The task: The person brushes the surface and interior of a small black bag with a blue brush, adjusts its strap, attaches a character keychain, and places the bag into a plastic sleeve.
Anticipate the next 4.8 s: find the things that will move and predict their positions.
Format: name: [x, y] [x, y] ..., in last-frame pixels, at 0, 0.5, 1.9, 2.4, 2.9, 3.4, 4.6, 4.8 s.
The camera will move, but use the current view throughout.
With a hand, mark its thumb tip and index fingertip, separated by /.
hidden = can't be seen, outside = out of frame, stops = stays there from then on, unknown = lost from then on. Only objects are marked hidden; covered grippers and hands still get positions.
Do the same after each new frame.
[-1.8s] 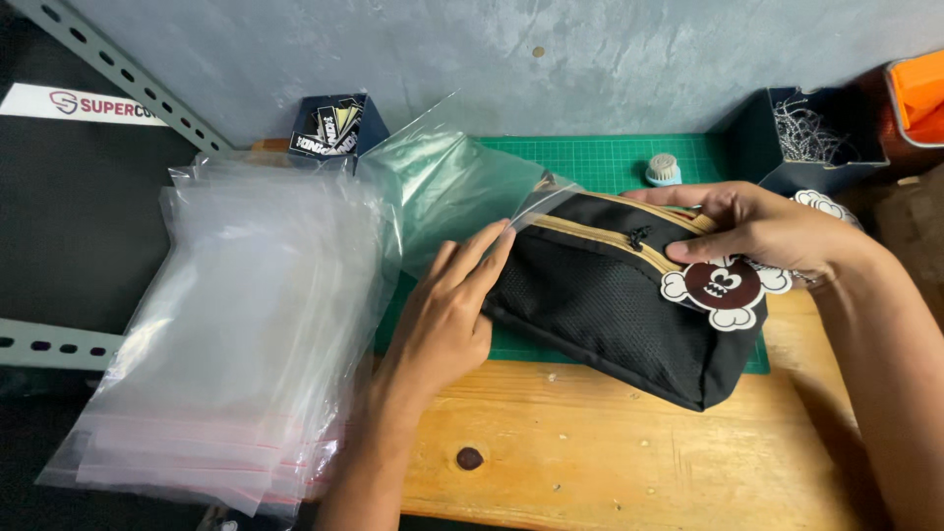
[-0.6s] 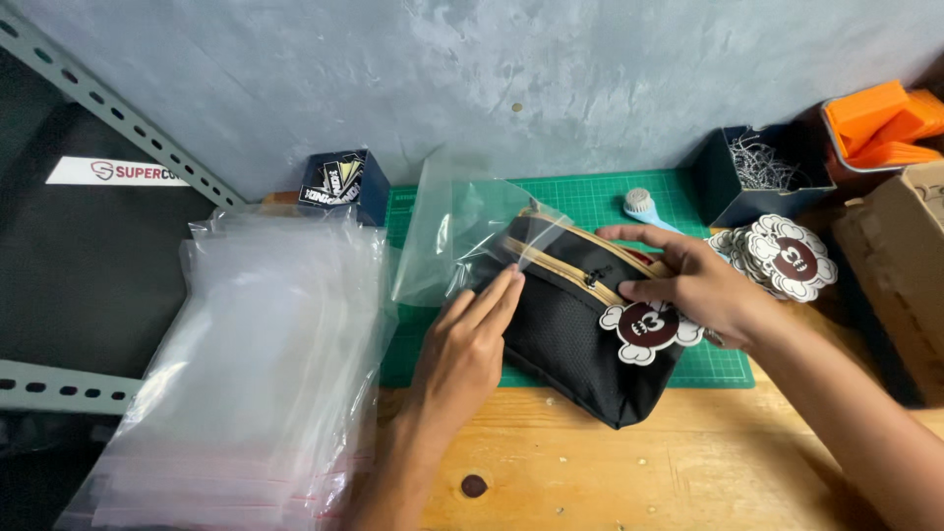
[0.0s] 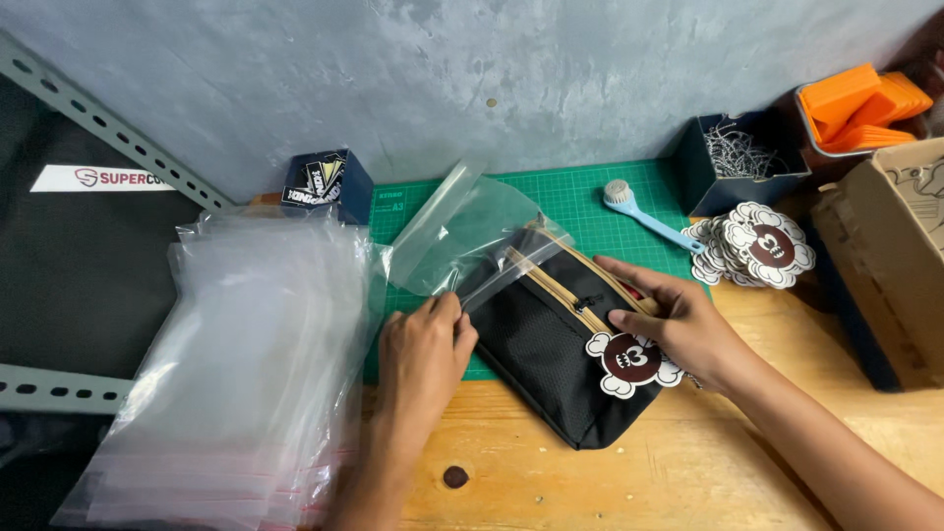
black pouch with tan zippers and skull tag: [568, 339] [567, 348] [558, 344] [547, 339] [541, 339] [533, 340] [523, 330] [524, 333]
clear plastic zip sleeve: [469, 239] [470, 256] [486, 257] [497, 270] [492, 281] [485, 278] stops
left hand: [465, 318]/[455, 329] [501, 345]/[489, 355] [488, 342]/[483, 347] [511, 373]/[498, 386] [530, 388]/[518, 404] [523, 387]/[508, 403] [539, 396]/[530, 398] [536, 394]/[531, 395]
right hand: [607, 320]/[599, 261] [598, 331]/[585, 278] [610, 312]/[596, 263] [609, 314]/[598, 283] [600, 316]/[596, 285] [637, 365]/[634, 335] [600, 366]/[587, 322] [604, 397]/[592, 321]

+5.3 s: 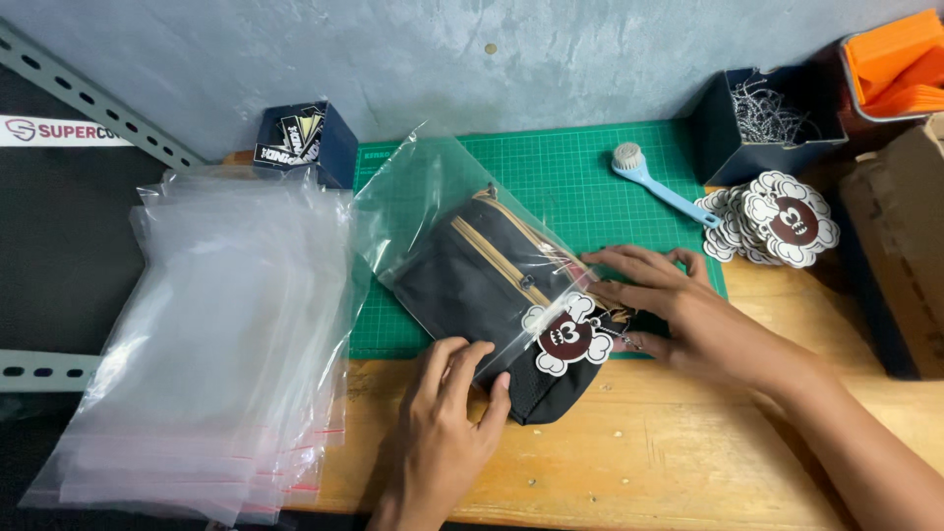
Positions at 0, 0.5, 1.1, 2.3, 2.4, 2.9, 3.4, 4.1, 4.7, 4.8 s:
black pouch with tan zippers and skull tag: [504, 302] [488, 283] [486, 286] [490, 265] [489, 262] [482, 256] [483, 256] [487, 256] [518, 295] [518, 302]
clear plastic zip sleeve: [469, 248] [467, 247] [468, 249] [493, 264] [494, 265] [491, 257] [498, 254] [503, 256] [526, 304] [527, 310]
left hand: [499, 375]/[493, 349] [502, 375]/[499, 356] [492, 365]/[499, 362] [539, 384]/[543, 389] [549, 393]/[555, 396] [546, 376]/[554, 376] [548, 377]/[555, 376] [582, 412]/[566, 368] [603, 408]/[606, 407] [526, 368]/[529, 360]
right hand: [609, 341]/[577, 286] [608, 311]/[571, 295] [594, 328]/[569, 287] [591, 322]/[584, 281] [585, 306]/[607, 304] [602, 297]/[598, 268] [602, 293]/[633, 248] [621, 278]/[634, 224] [697, 209]/[682, 216] [702, 209]/[687, 199]

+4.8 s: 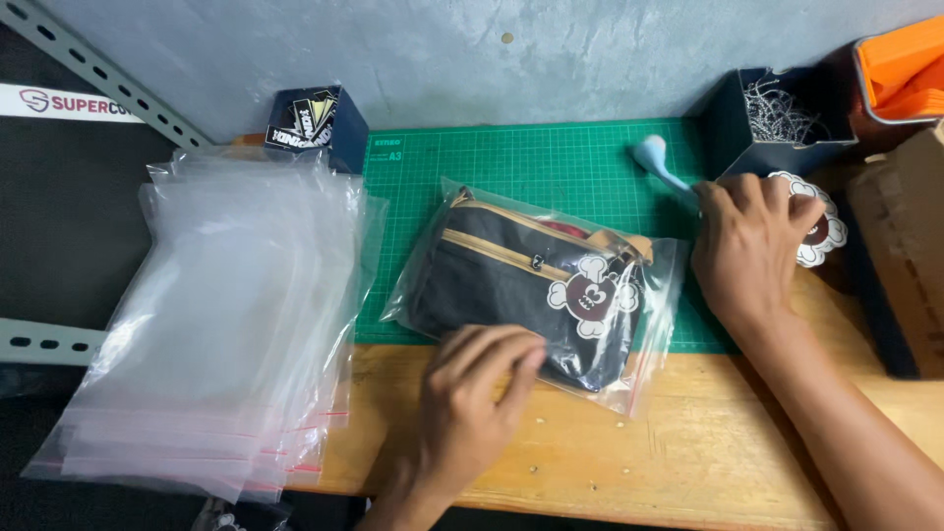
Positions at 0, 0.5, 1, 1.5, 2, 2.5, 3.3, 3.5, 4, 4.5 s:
black pouch with tan zippers and skull tag: [528, 289] [528, 289] [527, 285] [524, 307] [523, 309] [525, 309] [521, 302] [521, 295] [515, 294] [507, 285]
clear plastic zip sleeve: [538, 294] [530, 290] [529, 287] [528, 305] [520, 307] [521, 308] [520, 301] [523, 295] [520, 293] [507, 284]
light blue brush: [671, 174] [614, 218] [610, 224] [448, 250] [487, 218] [512, 213] [580, 208] [510, 332] [539, 348] [586, 295]
left hand: [536, 350]/[538, 343] [395, 330]/[403, 321] [400, 320]/[395, 341] [414, 366]/[402, 386] [411, 368]/[396, 396] [415, 370]/[400, 395] [412, 369]/[398, 393] [410, 369]/[395, 396] [403, 364]/[395, 388] [468, 368]/[458, 316]
right hand: [711, 204]/[696, 194] [671, 229]/[654, 222] [673, 234]/[656, 233] [478, 243]/[478, 247] [526, 211]/[528, 224] [555, 210]/[562, 229] [629, 208]/[634, 226] [551, 315]/[576, 334] [587, 340]/[593, 347] [636, 291]/[651, 310]

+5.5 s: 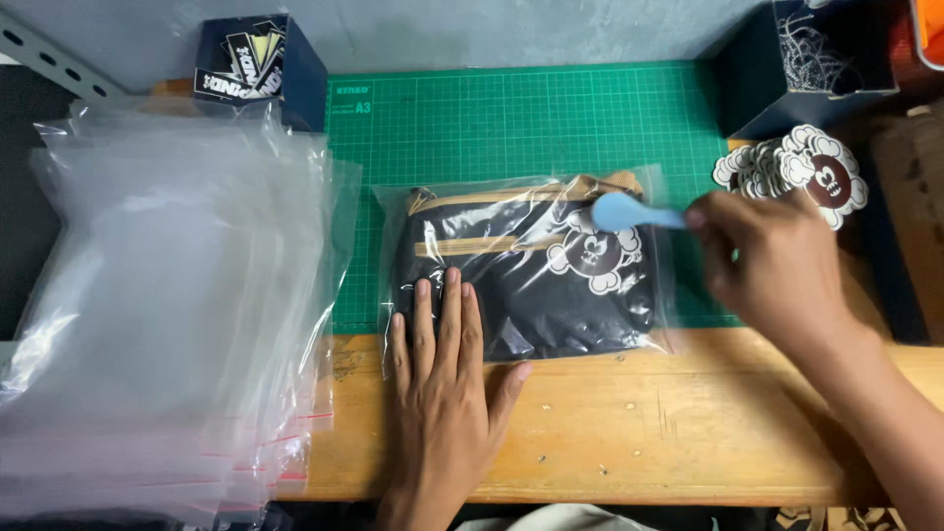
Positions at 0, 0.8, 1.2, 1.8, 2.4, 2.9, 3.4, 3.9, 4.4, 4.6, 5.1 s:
light blue brush: [643, 215] [731, 193] [691, 228] [629, 229] [601, 187] [638, 111] [618, 136] hidden hidden hidden [628, 140]
left hand: [528, 366]/[469, 286] [528, 370]/[470, 290] [527, 367]/[470, 290] [529, 370]/[472, 290] [528, 368]/[472, 290] [528, 370]/[465, 291] [539, 378]/[458, 297] [458, 322]/[455, 300] [476, 303]/[474, 291] [478, 303]/[474, 292] [485, 363]/[454, 294]
right hand: [709, 222]/[692, 229] [798, 197]/[824, 231] [766, 219]/[743, 225] [683, 229]/[699, 255] [673, 171]/[676, 210] [682, 108]/[698, 126] [626, 118]/[631, 115] [252, 43]/[267, 46] [291, 40]/[276, 66] [269, 17]/[260, 44] [522, 74]/[526, 54]

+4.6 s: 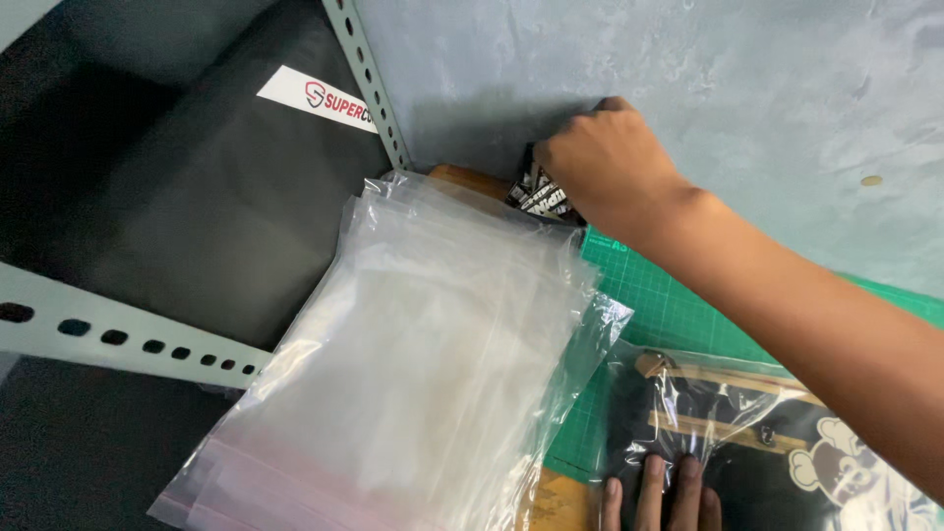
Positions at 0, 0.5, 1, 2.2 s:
black pouch with tan zippers and skull tag: [749, 450] [749, 450] [749, 450] [709, 450]
clear plastic zip sleeve: [749, 447] [749, 447] [749, 447] [718, 454]
black sticker with white lettering: hidden [863, 291] outside [908, 510]
left hand: [705, 499]/[708, 486] outside/[724, 499] outside outside
right hand: [596, 164]/[576, 181] [918, 323]/[933, 308] outside outside

